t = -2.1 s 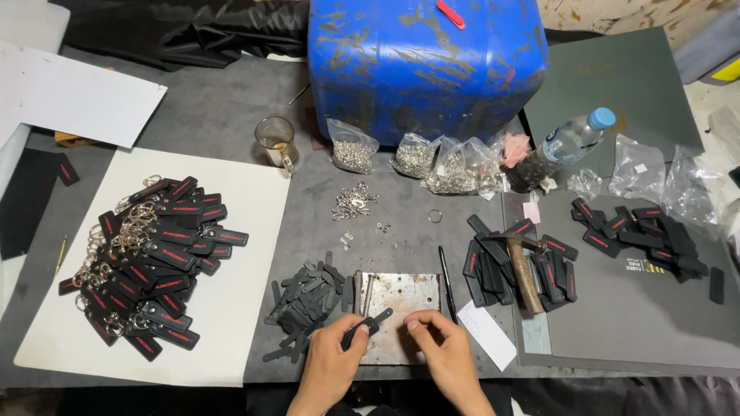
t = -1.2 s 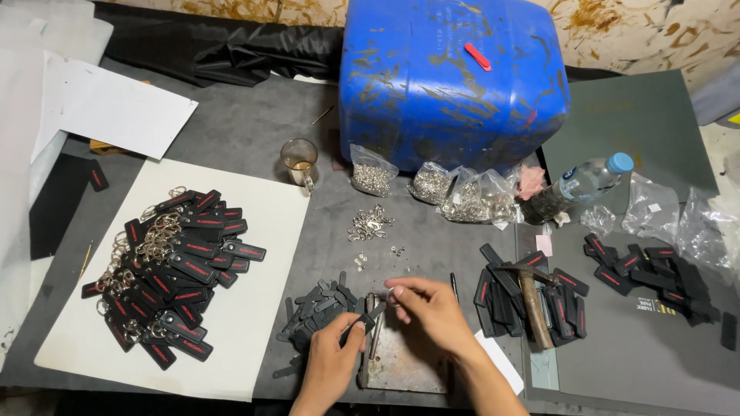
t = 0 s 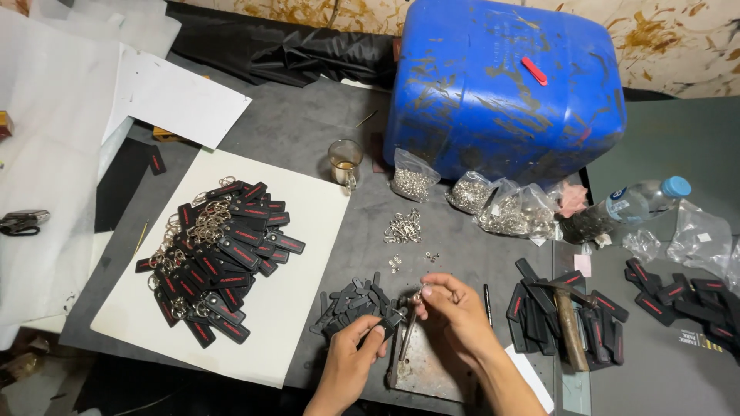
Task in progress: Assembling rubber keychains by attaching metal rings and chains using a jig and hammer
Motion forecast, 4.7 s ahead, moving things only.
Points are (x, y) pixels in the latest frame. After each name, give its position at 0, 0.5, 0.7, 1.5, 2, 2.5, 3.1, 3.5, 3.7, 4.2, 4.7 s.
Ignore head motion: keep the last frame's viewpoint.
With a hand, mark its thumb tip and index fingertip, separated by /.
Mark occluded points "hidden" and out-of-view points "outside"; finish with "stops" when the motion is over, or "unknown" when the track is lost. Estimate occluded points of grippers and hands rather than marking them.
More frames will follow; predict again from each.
black rubber keychain tag with strap: (379, 329) (396, 339) (404, 342) (414, 364) (419, 375) (418, 372) (422, 371) stops
metal key ring: (399, 309) (412, 328) (413, 340) (429, 365) (449, 375) (442, 376) (448, 369) (445, 375) stops
small metal swivel clasp: (417, 294) (418, 320) (413, 333) (426, 360) hidden hidden (441, 361) (442, 365) (443, 366) (445, 370) (445, 373)
left hand: (381, 329)/(387, 341) (395, 339)/(399, 356) (400, 343)/(403, 361) (415, 363)/(413, 386) (419, 367)/(417, 395) (425, 371)/(425, 384) (434, 374)/(428, 386) (428, 375)/(421, 395) (427, 374)/(421, 395) (421, 371)/(432, 386) (424, 372)/(428, 389)
right hand: (422, 294)/(419, 284) (423, 323)/(423, 316) (420, 335)/(413, 332) (445, 356)/(422, 357) (424, 374)/(423, 368) (432, 366)/(427, 360) (446, 358)/(436, 351) (445, 370)/(430, 359) (442, 372)/(429, 360) (450, 368)/(448, 361) (446, 375)/(443, 362)

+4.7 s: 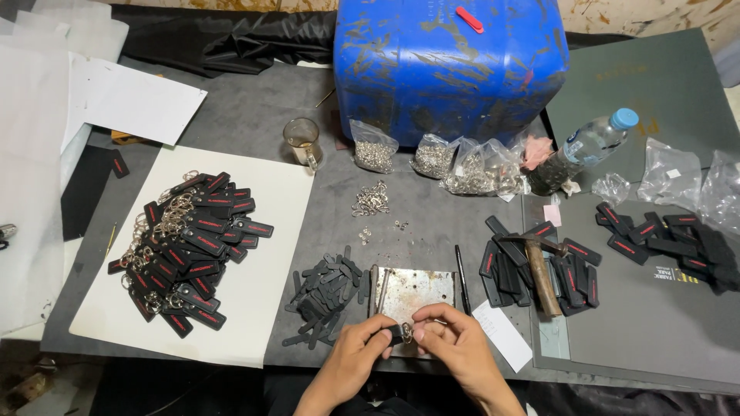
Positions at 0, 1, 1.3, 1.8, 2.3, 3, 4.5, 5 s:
black rubber keychain tag with strap: (392, 335) (396, 338) (393, 338) (393, 340) (397, 340) (399, 349) (407, 329) (413, 320)
metal key ring: (407, 332) (424, 334) (418, 334) (413, 339) (408, 334) hidden (436, 322) (435, 316)
small metal swivel clasp: (413, 329) (429, 331) (423, 330) (417, 339) hidden hidden (442, 321) hidden
left hand: (391, 330)/(397, 347) (395, 335)/(393, 355) (396, 337)/(400, 348) (396, 338)/(399, 351) (399, 337)/(403, 350) (399, 345)/(391, 367) (410, 327)/(407, 331) (409, 319)/(400, 315)
right hand: (415, 331)/(413, 321) (407, 333)/(403, 330) (398, 344)/(395, 328) (404, 348)/(400, 331) (407, 348)/(399, 325) (411, 346)/(407, 345) (425, 325)/(421, 324) (425, 316)/(419, 315)

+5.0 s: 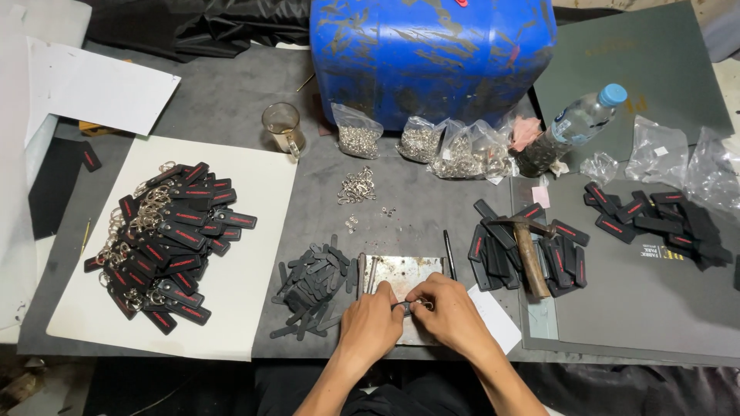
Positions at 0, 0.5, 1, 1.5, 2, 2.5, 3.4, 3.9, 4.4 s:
right hand: (414, 303)/(409, 302) (414, 302)/(411, 301) (413, 305)/(414, 299) (415, 299)/(418, 299) (362, 220)/(361, 220) (358, 216)/(359, 218) (410, 303)/(410, 304) (407, 306)/(411, 308) (416, 305)/(423, 292)

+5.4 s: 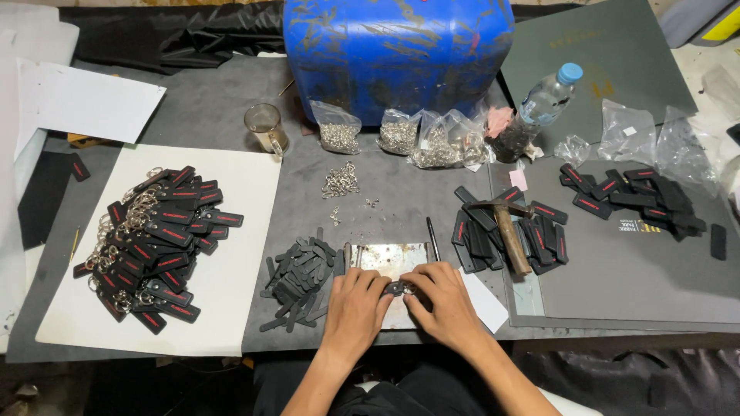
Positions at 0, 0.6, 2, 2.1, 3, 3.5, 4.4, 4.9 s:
black rubber keychain tag with strap: (392, 289) (391, 289) (387, 278) (387, 279) (384, 277) (384, 278) (376, 275) (391, 275)
metal key ring: (409, 289) (408, 290) hidden hidden (403, 273) stops
small silver rivet cap: (395, 288) (396, 288) hidden hidden hidden hidden (389, 273) hidden
steel rod punch: (357, 258) (357, 258) (390, 264) (389, 264) (391, 263) (393, 263) (336, 244) (342, 259)
wooden-handled hammer: (510, 236) (510, 236) (510, 236) (510, 236) (512, 230) (599, 380) (506, 227) (504, 230)
left hand: (390, 295)/(389, 281) (391, 294)/(388, 280) (379, 270)/(393, 259) (376, 270)/(392, 261) (378, 267)/(389, 266) (375, 267)/(387, 266) (337, 255)/(329, 250) (391, 277)/(388, 268)
right hand: (405, 295)/(401, 277) (400, 293)/(401, 278) (393, 279)/(393, 264) (392, 280)/(393, 264) (501, 248)/(515, 241) (633, 393)/(574, 389) (511, 247)/(518, 232) (432, 287)/(436, 269)

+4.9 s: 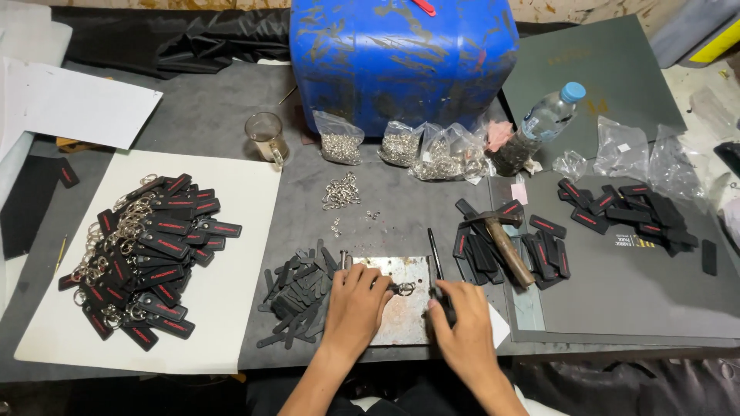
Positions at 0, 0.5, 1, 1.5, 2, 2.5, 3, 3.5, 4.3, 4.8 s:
black rubber keychain tag with strap: (391, 289) (393, 325) (388, 342) (353, 338) (308, 330) (210, 278) (90, 261) stops
metal key ring: (406, 289) (407, 319) (396, 337) (365, 329) (276, 316) (153, 280) hidden hidden hidden hidden
small metal swivel clasp: (410, 287) (408, 317) (398, 333) (368, 327) (272, 322) (152, 286) hidden hidden hidden hidden
small silver rivet cap: hidden hidden hidden hidden (293, 324) (182, 276) hidden hidden hidden hidden
left hand: (391, 292)/(389, 282) (393, 328)/(398, 322) (385, 342)/(395, 342) (355, 337)/(362, 351) (274, 321)/(287, 316) (121, 314)/(126, 288) (183, 304)/(189, 289) (281, 307)/(273, 289) (268, 296)/(268, 293) (263, 293)/(268, 291)
right hand: (434, 302)/(437, 283) (412, 317)/(407, 307) (409, 325)/(390, 328) (374, 322)/(366, 329) (316, 336)/(316, 327) (201, 281)/(198, 278) (273, 274)/(271, 270) (345, 320)/(341, 318) (363, 337)/(356, 334) (361, 339)/(353, 337)

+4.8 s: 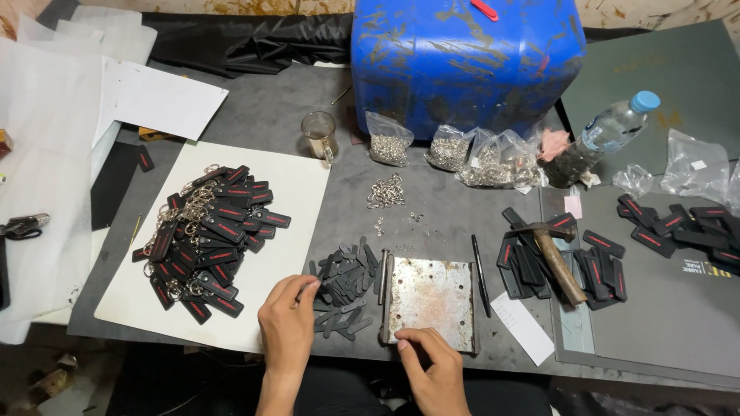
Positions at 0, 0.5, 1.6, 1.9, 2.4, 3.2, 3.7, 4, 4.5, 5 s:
thin black rubber strip: (312, 284) (389, 326) (408, 325) (415, 331) (421, 345) (416, 337) (433, 302) (430, 300) (430, 301) hidden
black rectangular rubber tag: hidden hidden hidden hidden hidden hidden hidden hidden (532, 276) (466, 309)
left hand: (312, 285)/(316, 283) (386, 324)/(387, 321) (406, 326)/(408, 335) (398, 328)/(402, 336) (418, 331)/(418, 338) (412, 334)/(413, 338) (429, 304)/(431, 297) (421, 300)/(419, 279) (419, 298)/(416, 285) (439, 311)/(445, 293)
right hand: (402, 341)/(394, 338) (396, 328)/(394, 321) (414, 332)/(410, 329) (435, 330)/(429, 319) (428, 340)/(418, 350) (435, 338)/(425, 342) (465, 345)/(458, 340) (525, 325)/(524, 311) (528, 287)/(543, 281) (472, 339)/(488, 325)

